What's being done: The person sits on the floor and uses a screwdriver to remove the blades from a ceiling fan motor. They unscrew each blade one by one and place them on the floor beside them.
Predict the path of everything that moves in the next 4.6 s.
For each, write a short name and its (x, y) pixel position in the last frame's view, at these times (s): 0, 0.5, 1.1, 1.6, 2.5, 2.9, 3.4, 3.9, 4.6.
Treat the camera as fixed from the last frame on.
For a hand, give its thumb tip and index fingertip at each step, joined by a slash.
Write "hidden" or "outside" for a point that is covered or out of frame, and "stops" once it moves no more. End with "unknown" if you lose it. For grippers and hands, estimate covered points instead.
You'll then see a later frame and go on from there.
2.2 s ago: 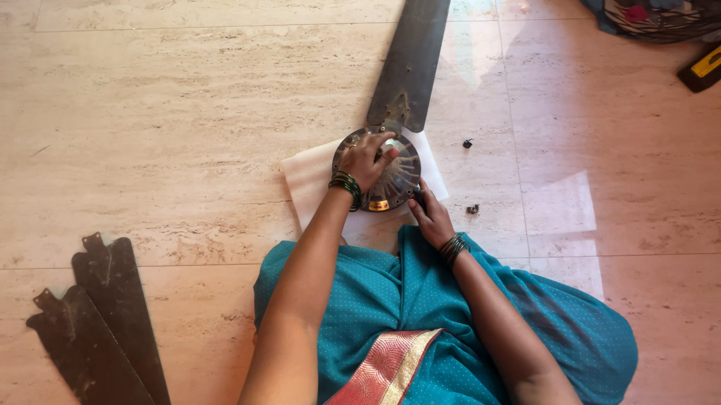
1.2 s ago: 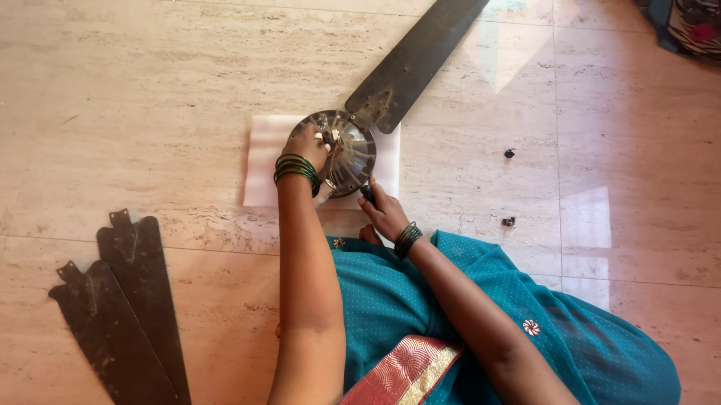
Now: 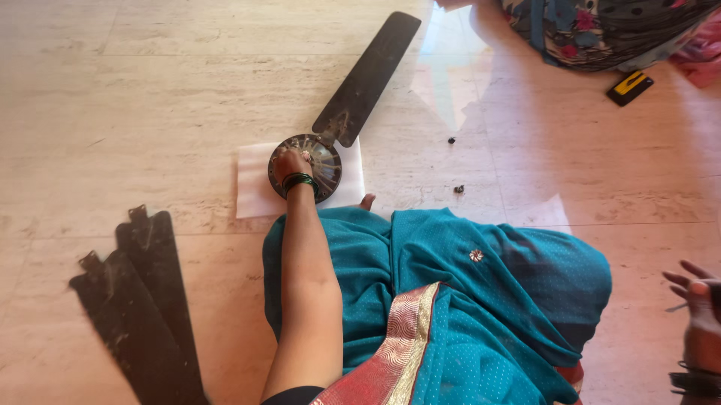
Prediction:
ceiling fan motor with one attached blade: (308, 169) (295, 211) (298, 197) (298, 197) (298, 197) (298, 197) (287, 190) (284, 195) (285, 207)
black-handled screwdriver: (701, 296) (662, 302) (683, 275) (679, 266) (328, 173) (300, 171) (336, 190) (323, 192) (324, 210)
white foam sheet: (299, 178) (299, 178) (299, 178) (299, 178) (299, 178) (299, 178) (299, 178) (299, 178) (276, 215)
left hand: (305, 153)/(297, 158) (292, 205)/(286, 202) (346, 213)/(310, 192) (394, 287)/(394, 270) (300, 238)/(306, 230) (290, 251)/(288, 243) (276, 211)/(260, 217) (275, 203)/(261, 215) (272, 216)/(266, 225)
right hand: (685, 278)/(681, 285) (647, 292)/(650, 297) (672, 266)/(664, 268) (676, 245)/(665, 236) (337, 182)/(345, 170) (299, 177)/(308, 170) (330, 195)/(338, 196) (314, 197)/(320, 192) (317, 219)/(325, 213)

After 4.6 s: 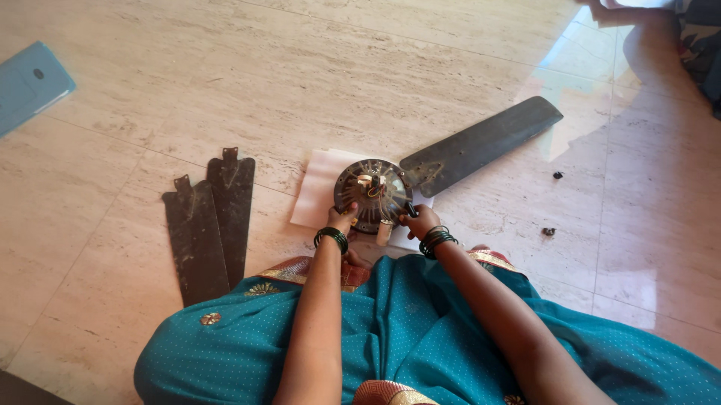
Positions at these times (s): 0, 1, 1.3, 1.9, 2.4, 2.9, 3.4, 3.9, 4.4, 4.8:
black-handled screwdriver: (410, 209) (435, 165) (431, 167) (431, 167) (428, 167) (424, 172) (420, 170) (416, 171) (417, 176) (416, 181)
left hand: (359, 201)/(349, 207) (378, 181)/(386, 173) (379, 178)/(385, 174) (387, 177)/(386, 172) (387, 177)/(387, 173) (388, 178)/(388, 174) (389, 179)/(389, 176) (388, 182)/(389, 178) stops
right hand: (401, 217)/(409, 213) (427, 167)/(431, 160) (425, 175)/(431, 163) (423, 174)/(428, 163) (423, 173)/(427, 163) (422, 177)/(427, 167) (415, 173)/(427, 164) (411, 174)/(418, 155) (420, 168)/(419, 161) (418, 173)/(410, 164)

